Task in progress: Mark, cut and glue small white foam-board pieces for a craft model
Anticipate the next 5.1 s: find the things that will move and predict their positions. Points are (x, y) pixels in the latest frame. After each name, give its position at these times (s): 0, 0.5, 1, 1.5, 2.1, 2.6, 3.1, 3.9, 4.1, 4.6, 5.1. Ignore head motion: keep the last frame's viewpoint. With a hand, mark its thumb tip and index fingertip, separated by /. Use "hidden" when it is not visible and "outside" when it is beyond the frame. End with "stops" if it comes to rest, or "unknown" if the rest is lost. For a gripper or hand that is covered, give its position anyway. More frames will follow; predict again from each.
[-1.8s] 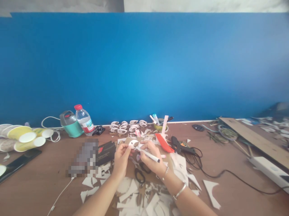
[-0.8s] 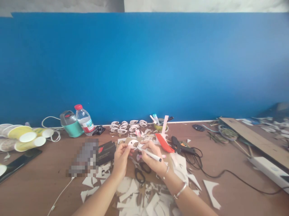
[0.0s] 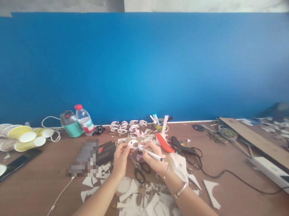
white marker pen with black end: (152, 154) (153, 154) (153, 154) (154, 154) (155, 154) (148, 154) (148, 151) (152, 159) (148, 160) (148, 158) (147, 157)
right hand: (144, 151)/(144, 151) (144, 151)/(144, 151) (145, 150)/(145, 151) (145, 150)/(145, 151) (146, 147)/(147, 149) (142, 153)/(140, 142) (141, 153)/(141, 143) (145, 151)/(139, 147) (144, 154)/(138, 151) stops

